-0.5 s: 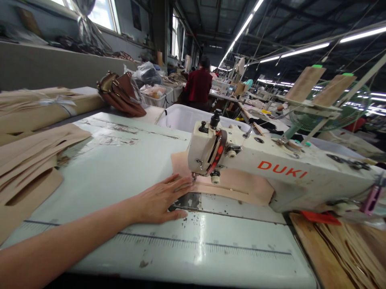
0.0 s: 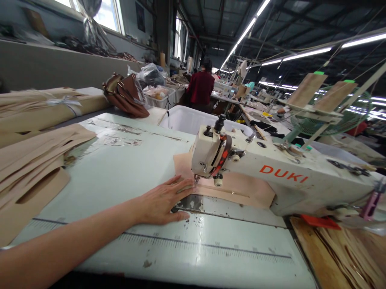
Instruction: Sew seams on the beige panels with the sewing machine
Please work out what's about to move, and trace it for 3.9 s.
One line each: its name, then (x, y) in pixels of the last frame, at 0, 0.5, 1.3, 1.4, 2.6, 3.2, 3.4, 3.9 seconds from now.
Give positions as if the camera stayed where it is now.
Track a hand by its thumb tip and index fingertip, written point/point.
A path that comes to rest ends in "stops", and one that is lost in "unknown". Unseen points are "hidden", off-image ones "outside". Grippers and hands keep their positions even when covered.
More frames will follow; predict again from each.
beige fabric panel with zipper: (224, 185) (229, 185) (226, 183) (227, 184) (232, 246) (235, 260) (234, 258) (233, 264)

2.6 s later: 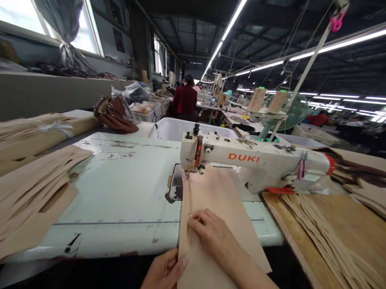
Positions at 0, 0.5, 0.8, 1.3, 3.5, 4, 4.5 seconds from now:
beige fabric panel with zipper: (217, 215) (218, 220) (216, 218) (215, 220) (211, 193) stops
right hand: (196, 231)/(190, 228) (194, 277)/(189, 236) (205, 251)/(191, 246) (199, 243)/(189, 247) unknown

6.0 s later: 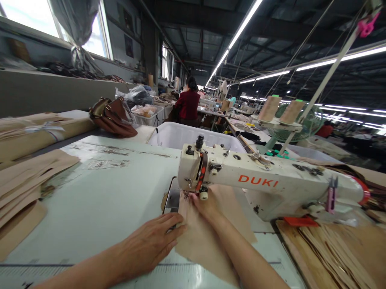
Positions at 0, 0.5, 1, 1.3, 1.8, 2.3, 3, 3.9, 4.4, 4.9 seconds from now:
beige fabric panel with zipper: (216, 225) (219, 210) (218, 206) (218, 204) (216, 204) (212, 222) (221, 232) (222, 236) (223, 242) (167, 283)
left hand: (172, 242)/(191, 231) (172, 238)/(193, 221) (175, 227)/(191, 209) (177, 224)/(191, 205) (180, 226)/(192, 205) (177, 221)/(187, 204) (176, 228)/(188, 206) (175, 223)/(191, 205) (175, 222)/(190, 206) unknown
right hand: (195, 196)/(192, 193) (195, 222)/(186, 210) (198, 215)/(186, 206) (199, 212)/(187, 203) (198, 212)/(187, 203) (195, 201)/(192, 199) (191, 217)/(188, 201) (189, 213)/(188, 197) (187, 215)/(188, 198) (220, 245)/(217, 246)

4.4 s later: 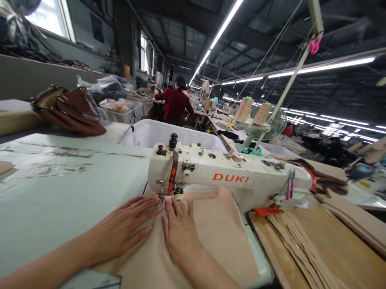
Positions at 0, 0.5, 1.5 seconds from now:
beige fabric panel with zipper: (199, 241) outside outside
right hand: (163, 218)/(165, 200) (195, 246)/(192, 246) outside

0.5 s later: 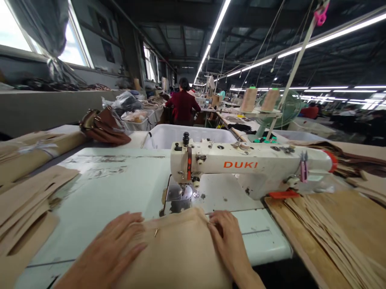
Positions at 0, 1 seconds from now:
beige fabric panel with zipper: (175, 257) outside
right hand: (216, 223)/(214, 224) outside

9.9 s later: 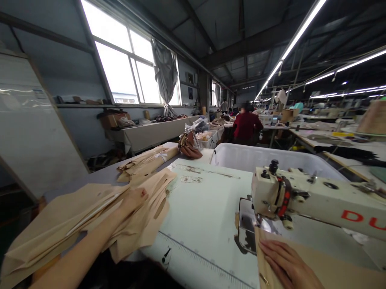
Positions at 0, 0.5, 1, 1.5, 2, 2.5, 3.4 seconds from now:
beige fabric panel with zipper: (305, 267) (307, 270) outside outside outside outside outside
beige fabric panel with slot: (136, 205) (148, 213) (174, 230) (241, 270) (235, 261) (235, 274) (235, 263)
right hand: (271, 263)/(261, 250) (270, 264)/(261, 251) (272, 268)/(261, 248) (274, 277)/(260, 254) (279, 283)/(264, 264) (278, 278)/(262, 260) (287, 248)/(277, 241)

